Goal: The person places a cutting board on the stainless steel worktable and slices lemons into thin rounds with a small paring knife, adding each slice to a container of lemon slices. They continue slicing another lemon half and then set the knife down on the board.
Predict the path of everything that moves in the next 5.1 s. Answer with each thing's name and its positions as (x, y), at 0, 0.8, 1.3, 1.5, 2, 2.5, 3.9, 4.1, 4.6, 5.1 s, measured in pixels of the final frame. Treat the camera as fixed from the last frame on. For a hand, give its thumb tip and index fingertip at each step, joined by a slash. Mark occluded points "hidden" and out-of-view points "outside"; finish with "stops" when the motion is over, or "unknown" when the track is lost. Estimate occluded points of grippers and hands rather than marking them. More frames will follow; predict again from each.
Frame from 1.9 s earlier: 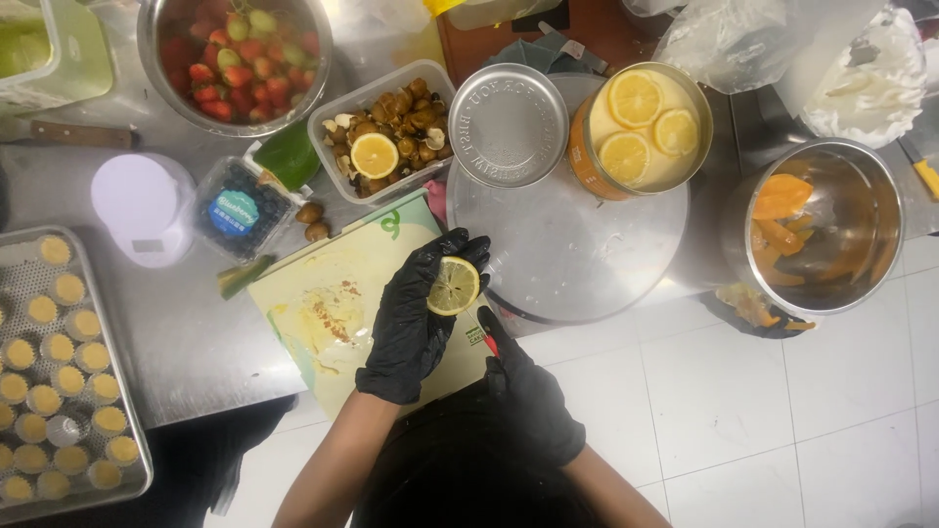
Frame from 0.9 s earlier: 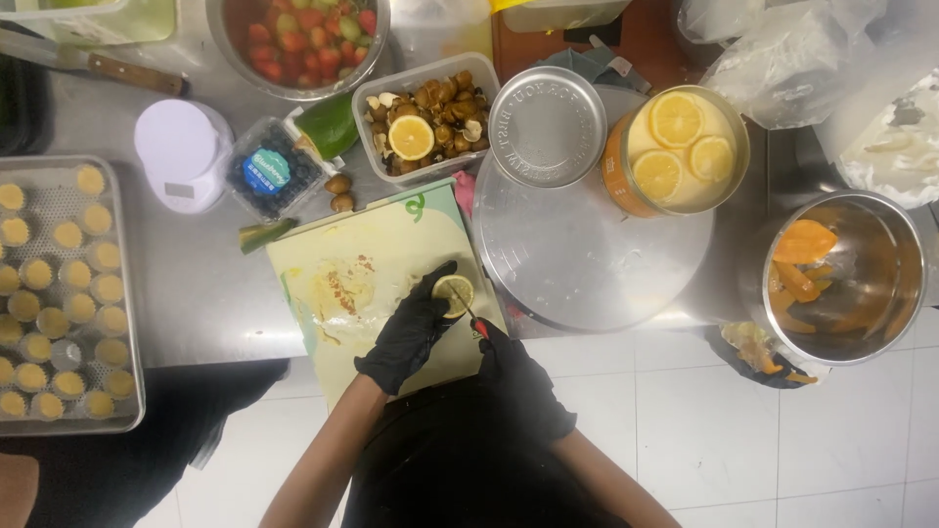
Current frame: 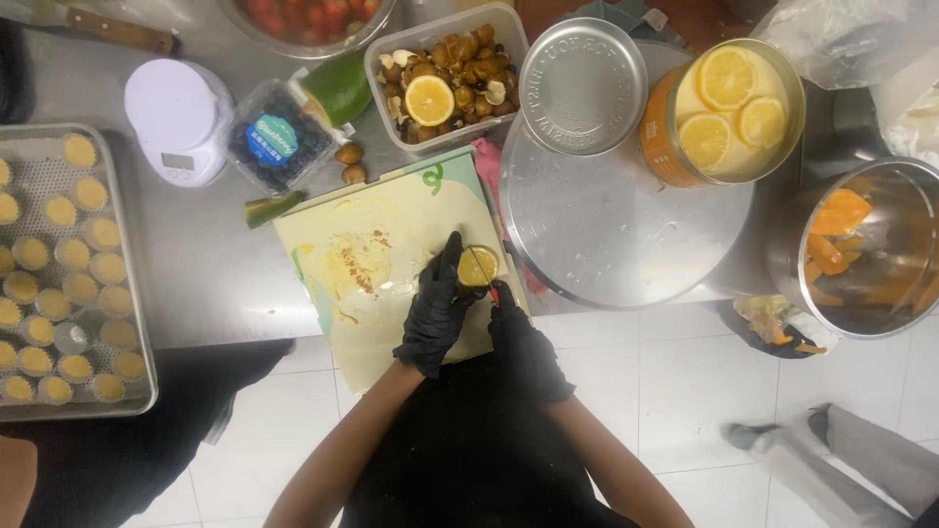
red-handled paring knife: (491, 289) (494, 288) (492, 294) (493, 290) (499, 303) (505, 310) (479, 302) (482, 329) (521, 284) (507, 287)
lemon slice: (477, 267) (474, 263) (474, 266) (474, 263) (470, 263) (472, 256) (463, 323) (480, 363) (491, 289) (478, 282)
half lemon slice: hidden hidden hidden hidden hidden hidden hidden (448, 350) (459, 284) hidden
left hand: (486, 284)/(458, 232) (483, 283)/(454, 235) (480, 284)/(455, 238) (479, 285)/(455, 236) (476, 280)/(456, 233) (480, 276)/(462, 237) (455, 326)/(448, 295) (453, 355)/(447, 326) (462, 288)/(463, 260) (468, 282)/(462, 261)
right hand: (482, 328)/(500, 295) (484, 321)/(507, 307) (492, 339)/(501, 314) (497, 337)/(497, 315) (511, 342)/(510, 311) (503, 339)/(508, 307) (481, 335)/(486, 316) (478, 359)/(492, 331) (506, 286)/(513, 294) (520, 312)/(508, 310)

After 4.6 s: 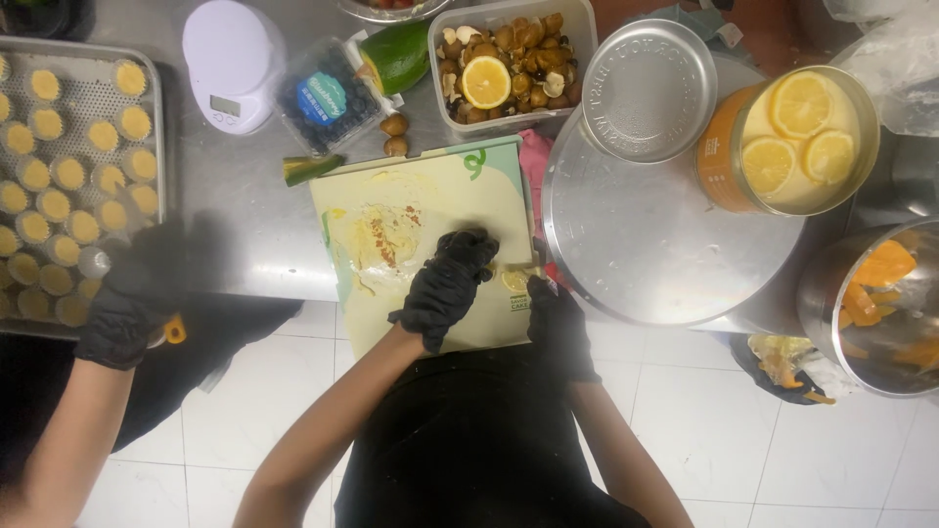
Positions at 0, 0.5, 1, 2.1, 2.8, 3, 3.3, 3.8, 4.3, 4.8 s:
red-handled paring knife: (547, 279) (533, 280) (522, 303) (529, 291) (527, 294) (523, 289) stops
lemon slice: (516, 279) (507, 269) (504, 257) (504, 244) (499, 239) (495, 235) (495, 234) (489, 238) (488, 245) (480, 241)
left hand: (488, 273)/(495, 245) (499, 267)/(494, 246) (485, 258)/(485, 233) (488, 260)/(502, 217) (490, 271)/(495, 212) (485, 266)/(492, 211) (482, 266)/(486, 207) (480, 264)/(479, 202) (480, 269)/(476, 211) (472, 266)/(471, 209)
right hand: (533, 278)/(537, 287) (543, 307)/(531, 302) (525, 321)/(535, 322) (542, 327)/(536, 301) (540, 329)/(534, 302) (541, 321)/(535, 310) (538, 322)/(534, 302) (539, 320)/(530, 280) (538, 316)/(529, 277) (534, 329)/(525, 265)

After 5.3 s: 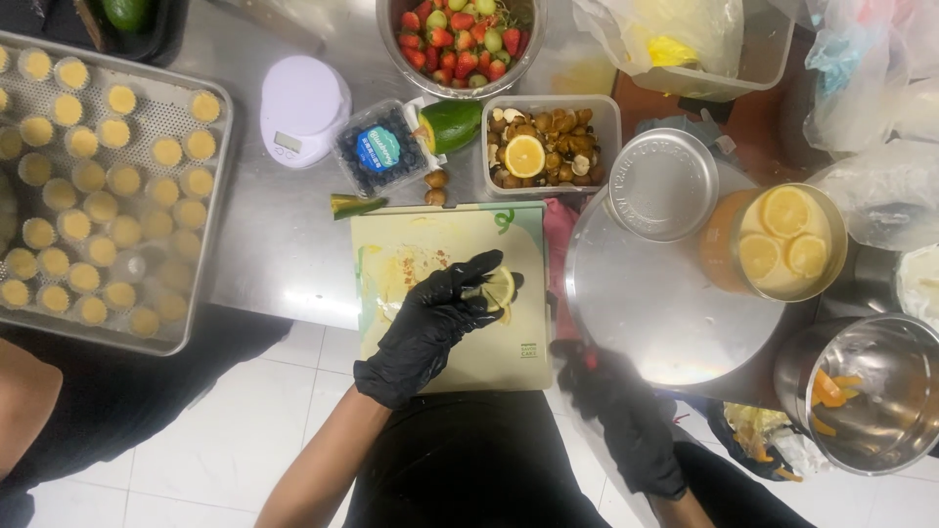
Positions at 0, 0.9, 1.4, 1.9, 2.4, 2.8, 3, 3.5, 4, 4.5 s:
red-handled paring knife: (587, 356) (555, 305) (571, 289) (840, 285) (832, 276) (815, 262) (796, 257) (781, 264) (805, 253) (812, 208)
lemon slice: (499, 289) (523, 347) (470, 333) (487, 320) (543, 342) (548, 340) (552, 336) (536, 335) (570, 316) (759, 240)
left hand: (488, 317)/(498, 260) (492, 362)/(530, 301) (468, 343)/(497, 288) (467, 343)/(505, 282) (534, 363)/(550, 297) (542, 367)/(552, 294) (548, 361)/(554, 291) (540, 346)/(537, 289) (570, 324)/(565, 272) (768, 268)/(754, 212)
right hand: (587, 385)/(580, 371) (558, 321)/(551, 312) (561, 310)/(564, 296) (797, 299)/(803, 287) (814, 280)/(805, 266) (798, 278)/(797, 252) (782, 271)/(776, 254) (771, 273)/(764, 255) (787, 273)/(781, 236) (772, 241)/(767, 219)

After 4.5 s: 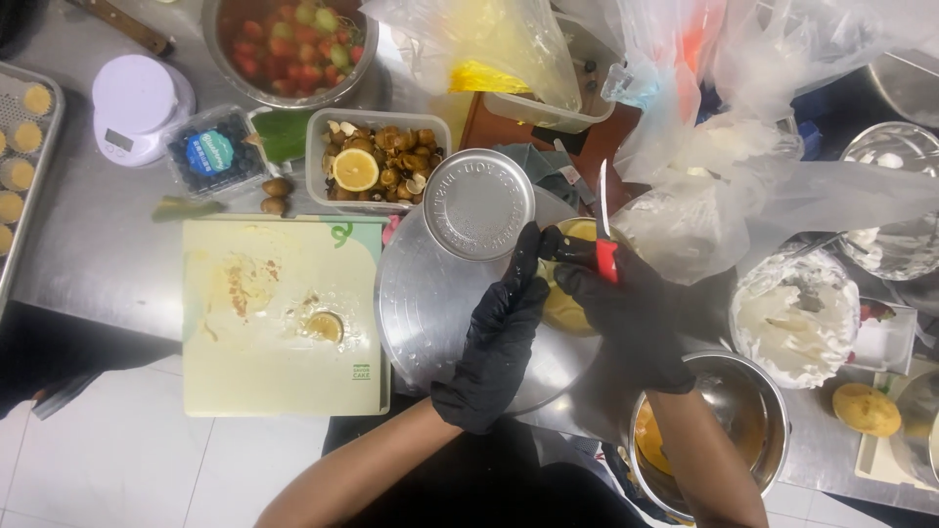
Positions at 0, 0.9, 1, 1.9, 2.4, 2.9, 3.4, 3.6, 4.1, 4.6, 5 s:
red-handled paring knife: (605, 242) (589, 228) (578, 232) (593, 230) (381, 370) (362, 367) (366, 368) (365, 369) (360, 357) stops
half lemon slice: (323, 326) (323, 326) (323, 326) (349, 337) (354, 332) (323, 347) (323, 346) (322, 349) (339, 346) (328, 348) (322, 349)
left hand: (540, 298)/(535, 241) (344, 302)/(302, 240) (317, 309)/(278, 248) (361, 368)/(330, 305) (355, 350)/(354, 330) (317, 368)/(328, 344) (307, 360)/(317, 334) (305, 359)/(317, 336) (320, 363)/(322, 347) (313, 362)/(314, 352) (309, 364)/(308, 352)
right hand: (565, 272)/(573, 251) (566, 249)/(575, 239) (564, 253)/(572, 235) (574, 252)/(600, 236) (399, 392)/(389, 376) (375, 393)/(373, 366) (384, 401)/(369, 383) (391, 405)/(366, 388) (384, 396)/(366, 375) stops

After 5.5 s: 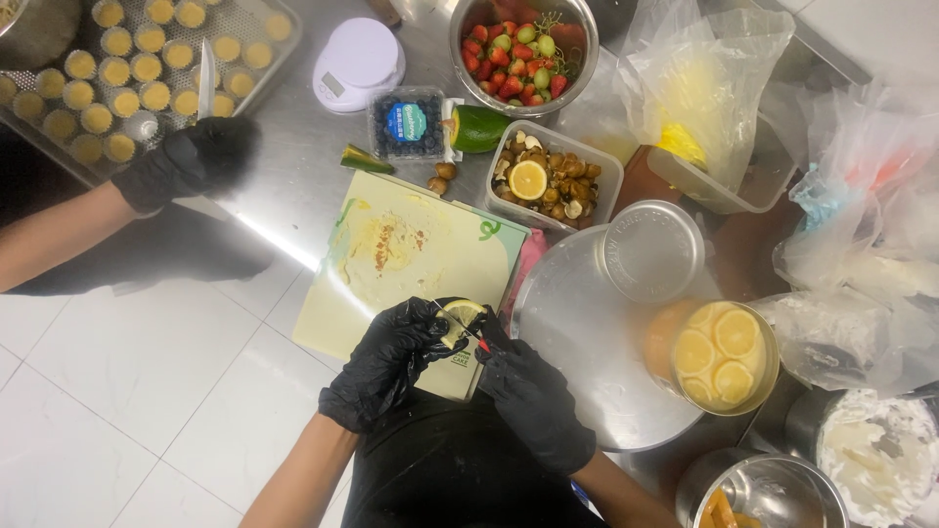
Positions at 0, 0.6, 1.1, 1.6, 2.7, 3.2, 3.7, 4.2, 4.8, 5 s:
red-handled paring knife: (478, 340) (485, 353) (523, 280) (800, 313) (812, 357) (793, 358) (787, 350) (861, 348) (809, 326) (807, 320)
half lemon slice: (461, 318) (449, 317) (473, 330) (444, 324) (467, 307) (474, 301) (480, 303) (483, 302) (487, 264) (512, 217)
left hand: (438, 322)/(442, 316) (432, 325)/(443, 312) (472, 338)/(463, 321) (440, 328)/(450, 304) (460, 307)/(469, 293) (465, 303)/(473, 286) (469, 304)/(476, 287) (474, 303)/(481, 286) (486, 262)/(487, 242) (515, 210)/(513, 195)
right hand: (493, 382)/(484, 354) (497, 386)/(490, 334) (481, 316)/(498, 271) (753, 338)/(755, 287) (767, 375)/(759, 334) (745, 386)/(770, 323) (735, 364)/(761, 336) (761, 355)/(817, 321) (750, 337)/(784, 307) (753, 317)/(782, 300)

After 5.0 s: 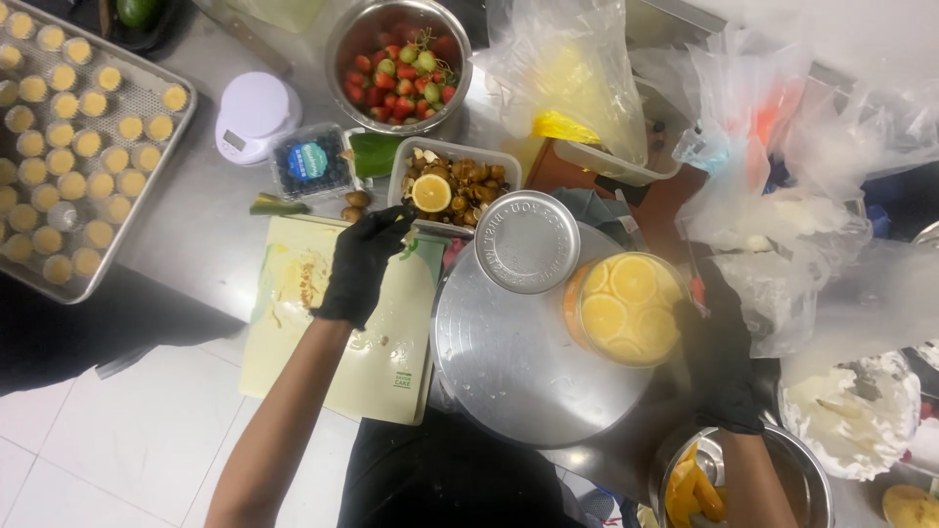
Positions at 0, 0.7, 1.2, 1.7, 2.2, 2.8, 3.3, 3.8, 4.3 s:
red-handled paring knife: (695, 283) (690, 269) (693, 278) (717, 329) (374, 335) (267, 335) stops
half lemon slice: (406, 235) (421, 195) (429, 170) stops
pale green cutting board: (340, 317) (340, 317) (340, 317) (340, 317) (349, 314) (320, 310) stops
pink cloth: (453, 254) (453, 254) (453, 254) (453, 254) (453, 254) (453, 254) (458, 314) (451, 316) (465, 301)
left hand: (409, 227)/(405, 213) (475, 170)/(467, 143) (568, 314)/(573, 267) (414, 321)/(424, 288) (232, 370)/(231, 360) (284, 348)/(318, 324) (414, 314)/(427, 312) (431, 345)/(436, 333) (363, 435)/(380, 386)
right hand: (677, 287)/(705, 264) (674, 267)/(702, 254) (668, 283)/(707, 243) (675, 302)/(728, 274) (409, 341)/(413, 304) (432, 353)/(441, 346) (452, 342)/(449, 328) (428, 366)/(449, 347) (469, 303)/(467, 308)

